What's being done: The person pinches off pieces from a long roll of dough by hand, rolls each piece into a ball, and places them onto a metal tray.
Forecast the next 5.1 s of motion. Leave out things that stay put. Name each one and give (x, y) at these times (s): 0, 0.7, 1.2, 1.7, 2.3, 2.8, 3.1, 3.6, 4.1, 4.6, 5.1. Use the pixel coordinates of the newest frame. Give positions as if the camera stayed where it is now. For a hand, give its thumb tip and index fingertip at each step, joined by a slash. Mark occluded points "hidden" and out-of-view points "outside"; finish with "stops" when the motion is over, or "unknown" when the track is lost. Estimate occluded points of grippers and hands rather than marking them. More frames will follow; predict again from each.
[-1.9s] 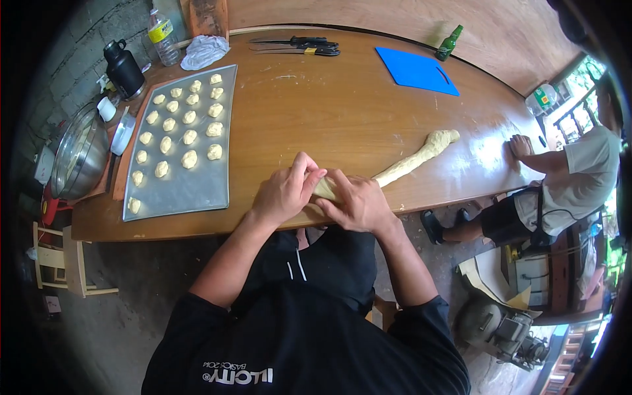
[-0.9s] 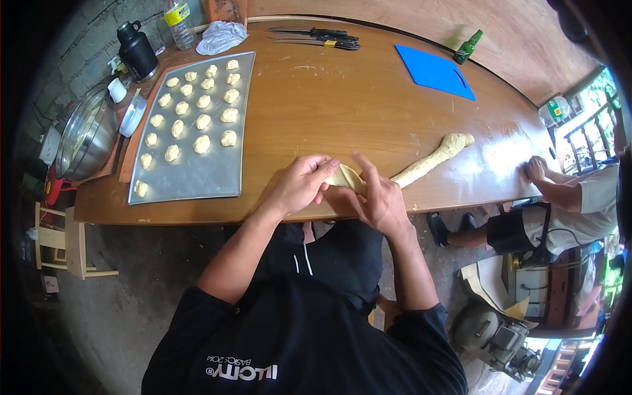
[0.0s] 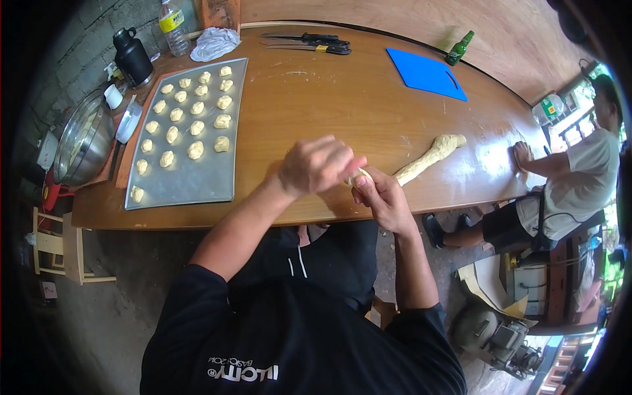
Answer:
small dough ball: hidden (267, 147) (276, 139) (266, 160) (295, 167) (300, 165) (332, 151) (307, 165) (291, 173) (317, 153) (320, 147)
left hand: (359, 161)/(342, 160) (277, 123)/(288, 118) (268, 135)/(282, 124) (269, 131)/(279, 123) (294, 152)/(300, 128) (292, 139)/(318, 142) (282, 132)/(316, 136) (287, 132)/(328, 137) (263, 135)/(313, 118) (272, 135)/(310, 117) (285, 134)/(315, 119)
right hand: (360, 176)/(351, 189) (345, 177)/(345, 169) (353, 176)/(358, 166) (358, 175)/(361, 167) (299, 177)/(303, 147) (302, 172)/(309, 156) (323, 160)/(332, 149) (300, 175)/(306, 162) (287, 180)/(293, 171) (306, 161)/(311, 156) (312, 154)/(320, 151)

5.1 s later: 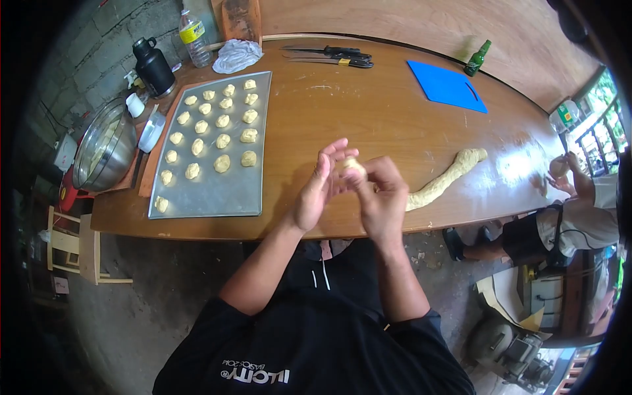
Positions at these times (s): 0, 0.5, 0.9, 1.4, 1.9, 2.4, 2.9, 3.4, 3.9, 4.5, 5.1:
small dough ball: (351, 167) (342, 191) (335, 190) (344, 193) (332, 187) (348, 191) (194, 185) (181, 196) (188, 196) stops
left hand: (317, 153)/(344, 138) (345, 180)/(362, 189) (323, 176)/(348, 184) (351, 198)/(352, 173) (331, 181)/(334, 167) (345, 218)/(348, 178) (192, 191)/(193, 172) (183, 196)/(176, 186) (182, 199)/(180, 190) (173, 199)/(171, 193) (388, 217)/(396, 194)
right hand: (342, 174)/(350, 170) (340, 196)/(346, 181) (335, 206)/(345, 166) (351, 187)/(339, 184) (335, 199)/(338, 174) (341, 197)/(341, 189) (401, 185)/(409, 166) (397, 187)/(400, 179) (396, 187)/(400, 180) (387, 204)/(394, 183) (392, 211)/(396, 201)

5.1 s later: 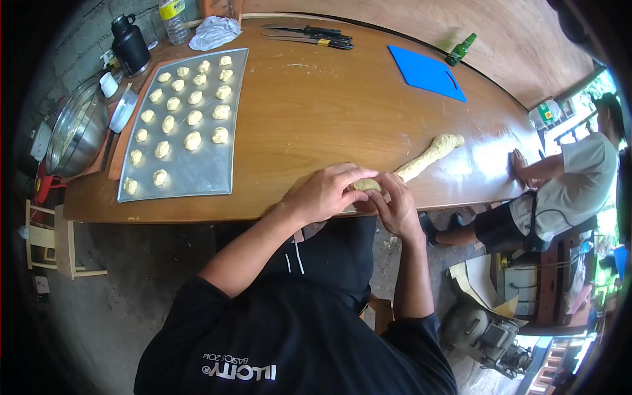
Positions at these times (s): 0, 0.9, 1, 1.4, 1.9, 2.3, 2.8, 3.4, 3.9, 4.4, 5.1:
long roll of dough: (409, 171) (405, 170) (406, 172) (404, 174) (410, 172) (415, 170) (417, 170) (418, 170) (417, 168) (412, 168) (424, 163)
small dough ball: hidden hidden hidden hidden hidden hidden hidden hidden (291, 130) (284, 148) (307, 151)
left hand: (364, 196)/(373, 173) (353, 191)/(358, 164) (351, 186)/(355, 168) (343, 200)/(349, 175) (366, 194)/(371, 179) (373, 187)/(378, 167) (375, 197)/(383, 170) (363, 177)/(368, 173) (276, 109)/(297, 123) (292, 133)/(303, 118) (303, 134)/(325, 124)
right hand: (368, 191)/(372, 180) (353, 188)/(354, 173) (354, 189)/(356, 175) (353, 189)/(355, 182) (366, 185)/(354, 194) (376, 175)/(359, 185) (380, 176)/(361, 180) (374, 181)/(370, 196) (361, 176)/(365, 169) (361, 171)/(366, 169) (358, 159)/(394, 132)

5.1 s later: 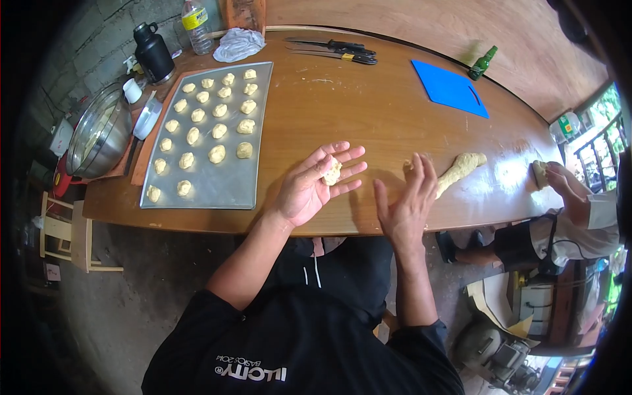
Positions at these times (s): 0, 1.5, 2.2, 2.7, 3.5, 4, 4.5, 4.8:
small dough ball: (331, 172) (368, 171) (402, 162) (404, 161) (370, 177) (396, 169) (393, 173) (376, 181)
left hand: (327, 155)/(349, 145) (335, 155)/(376, 157) (334, 171)/(370, 159) (332, 181)/(353, 147) (302, 157)/(347, 138) (328, 194)/(364, 168) (352, 213)/(365, 177) (348, 205)/(356, 181)
right hand: (381, 181)/(417, 155) (369, 183)/(379, 171) (405, 168)/(413, 161) (402, 171)/(406, 159) (375, 185)/(377, 173) (393, 175)/(401, 161) (388, 183)/(394, 168) (367, 193)/(368, 178)

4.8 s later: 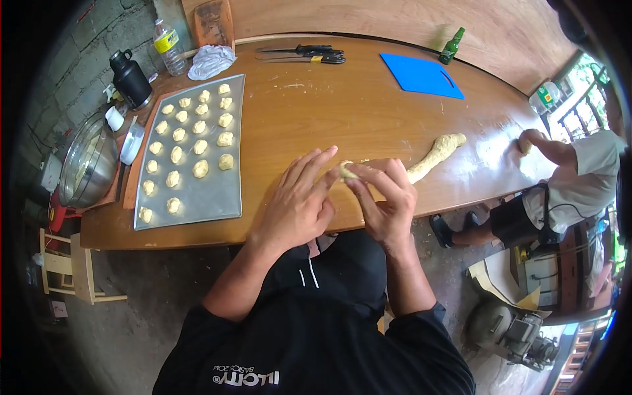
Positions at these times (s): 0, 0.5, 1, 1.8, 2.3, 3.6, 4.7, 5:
small dough ball: (348, 171) (353, 171) (336, 180) (325, 173) (337, 176) (346, 177) (324, 180) (323, 179)
left hand: (327, 199)/(332, 175) (328, 201)/(330, 182) (324, 184)/(332, 167) (324, 171)/(328, 166) (335, 173)/(336, 161) (329, 197)/(323, 164) (312, 170)/(326, 157) (312, 163)/(330, 156)
right hand: (341, 184)/(339, 169) (358, 165)/(348, 167) (357, 176)/(331, 171) (362, 178)/(356, 155) (325, 216)/(328, 177) (349, 181)/(350, 160) (320, 190)/(325, 178) (321, 190)/(327, 183)

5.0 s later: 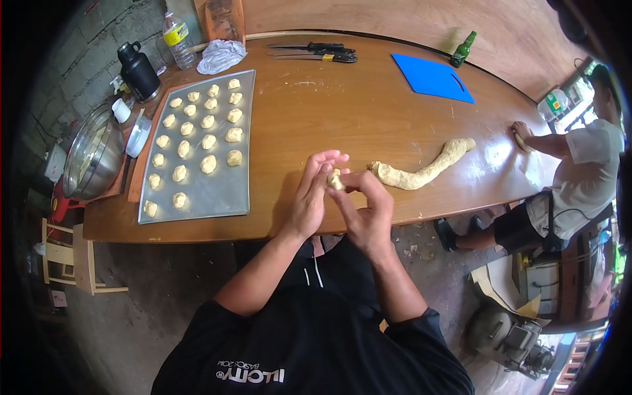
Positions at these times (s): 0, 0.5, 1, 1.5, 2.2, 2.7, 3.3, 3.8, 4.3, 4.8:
small dough ball: (335, 180) (336, 196) (310, 173) (294, 181) (215, 185) (205, 193) (213, 196) stops
left hand: (324, 163)/(342, 156) (347, 207)/(349, 180) (293, 165)/(307, 150) (275, 171)/(303, 177) (215, 188)/(215, 174) (203, 194)/(203, 178) (206, 198)/(205, 189) (336, 208)/(339, 174) (367, 200)/(370, 186) (387, 199)/(385, 170)
right hand: (332, 191)/(339, 184) (346, 188)/(342, 186) (372, 180)/(376, 163) (401, 167)/(405, 157) (401, 169)/(404, 163) (402, 168)/(405, 162) (401, 169)/(404, 163) (379, 193)/(381, 182) (367, 203)/(371, 196) (375, 198)/(378, 193)

